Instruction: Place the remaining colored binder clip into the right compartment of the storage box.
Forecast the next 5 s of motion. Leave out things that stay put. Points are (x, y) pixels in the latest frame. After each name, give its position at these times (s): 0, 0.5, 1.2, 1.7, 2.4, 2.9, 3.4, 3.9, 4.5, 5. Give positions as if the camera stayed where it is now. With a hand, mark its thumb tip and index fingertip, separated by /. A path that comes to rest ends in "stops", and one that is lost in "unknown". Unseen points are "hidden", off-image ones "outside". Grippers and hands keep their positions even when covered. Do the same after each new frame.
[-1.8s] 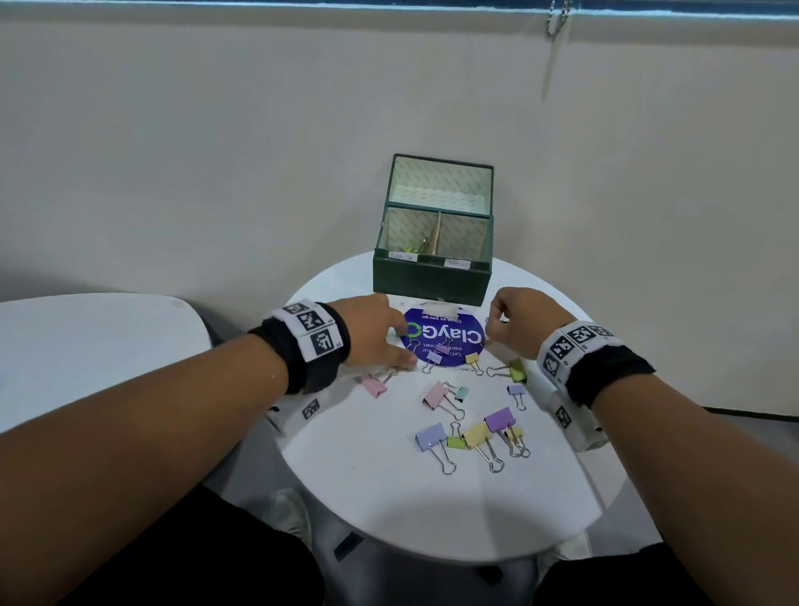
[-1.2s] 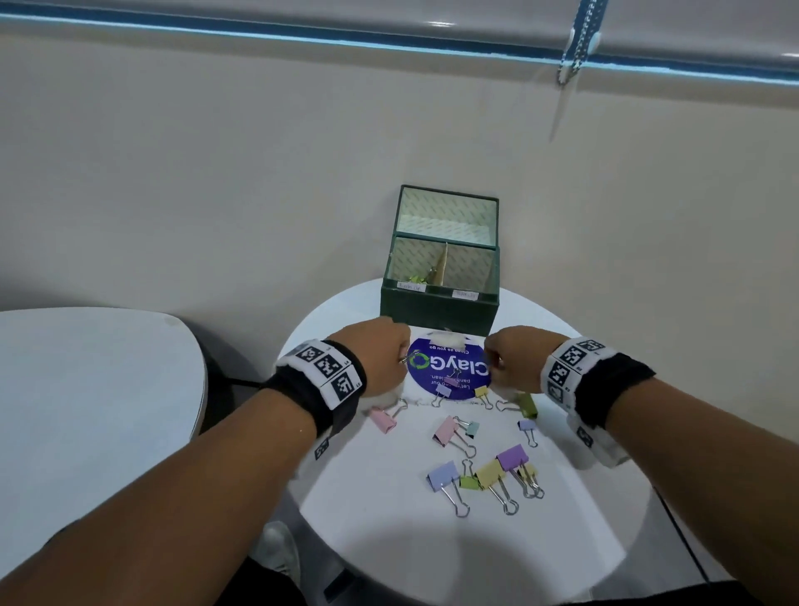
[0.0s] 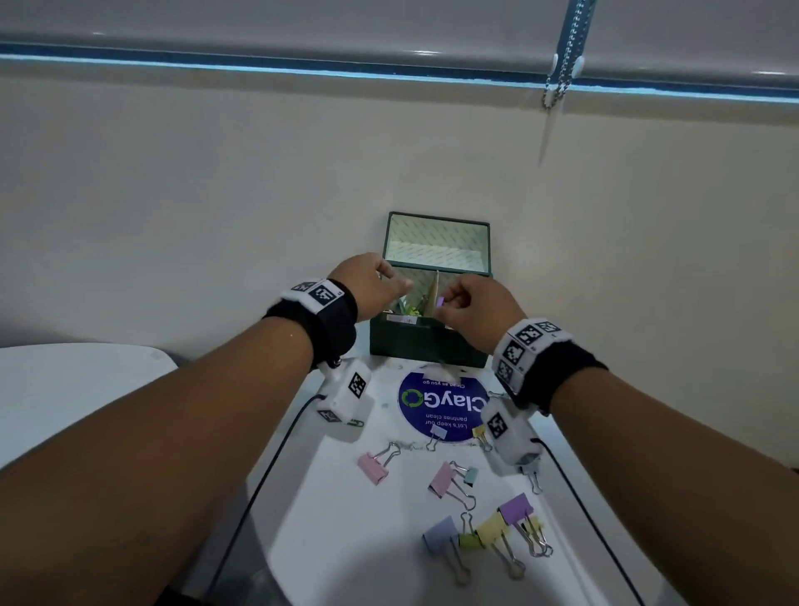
pink binder clip: (373, 467) (373, 467) (373, 467) (373, 467) (373, 467) (384, 448) hidden hidden hidden hidden
pink binder clip: (443, 480) (443, 480) (443, 480) (443, 480) (443, 480) (443, 480) (428, 476) (387, 280) (400, 302) (400, 302)
small teal binder clip: (469, 476) (469, 476) (469, 476) (469, 476) (469, 476) (469, 476) (469, 476) (469, 476) (469, 476) (453, 472)
small pale blue binder clip: hidden hidden hidden (509, 400) (509, 400) (519, 395) (507, 388) (452, 300) hidden hidden
left hand: (410, 279)/(396, 280) (397, 291)/(428, 267) (362, 406)/(381, 412) (377, 418)/(399, 400) (448, 332)/(452, 329) (393, 457)/(423, 442) (438, 497)/(441, 459) (410, 294)/(404, 252) (437, 445)/(455, 424) (458, 482)/(458, 469)
right hand: (435, 312)/(442, 306) (441, 331)/(434, 314) (479, 424)/(481, 423) (540, 399)/(544, 396) (536, 371)/(518, 380) (506, 393)/(511, 389) (504, 385)/(508, 391) (440, 304)/(448, 311) (488, 356)/(475, 358) (483, 443)/(479, 433)

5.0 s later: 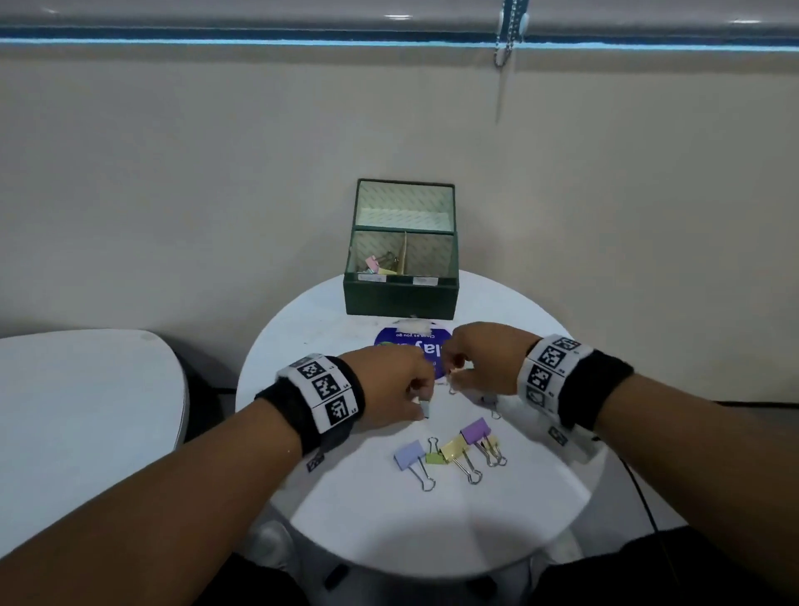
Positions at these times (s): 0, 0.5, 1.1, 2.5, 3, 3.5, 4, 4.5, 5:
large blue binder clip: (409, 455) (409, 455) (409, 455) (402, 429) (387, 369) (372, 312) (359, 260) (367, 264) (375, 268)
large yellow binder clip: (453, 447) (453, 447) (453, 447) (453, 447) (453, 447) (442, 430) (375, 261) (393, 271) (393, 271)
large purple binder clip: (476, 431) (476, 431) (476, 431) (477, 432) (473, 319) (389, 232) (385, 242) (381, 252) (378, 262)
small blue binder clip: (489, 400) (489, 400) (474, 383) hidden hidden hidden hidden hidden hidden
green binder clip: (495, 381) (495, 381) (495, 381) (495, 381) (495, 381) (495, 381) (495, 381) (501, 377) (513, 357)
small yellow binder clip: (454, 379) hidden hidden hidden (494, 408) (494, 408) (494, 408) (494, 408) hidden
left hand: (426, 412)/(426, 402) (446, 446)/(447, 433) (433, 403)/(432, 404) (413, 453)/(420, 425) (414, 397)/(439, 415) (441, 430)/(439, 419) (382, 269)/(371, 263) (394, 250)/(385, 237) (500, 421)/(507, 414)
right hand: (450, 381)/(447, 373) (495, 386)/(497, 390) (480, 382)/(479, 375) (466, 450)/(475, 415) (461, 321)/(478, 311) (402, 248)/(394, 233) (508, 361)/(490, 353) (503, 381)/(483, 368) (514, 362)/(503, 361)

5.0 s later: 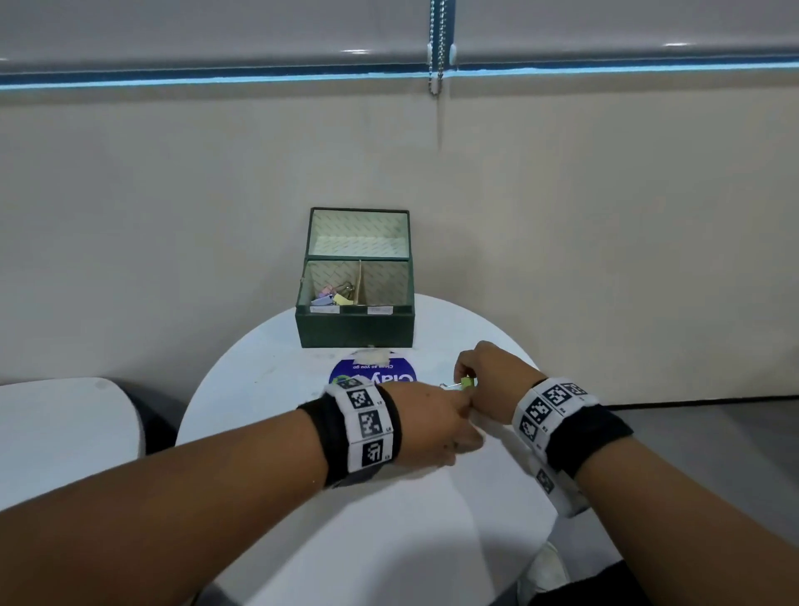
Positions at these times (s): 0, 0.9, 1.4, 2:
green storage box: (357, 289) (357, 289) (357, 289) (361, 307)
green binder clip: (467, 382) (386, 350) hidden hidden
left hand: (455, 452)/(464, 443) (381, 344)/(380, 341) (321, 285)/(320, 269) (299, 319)/(310, 315)
right hand: (471, 386)/(459, 387) (399, 365)/(404, 340) (431, 330)/(443, 332) (453, 400)/(449, 390)

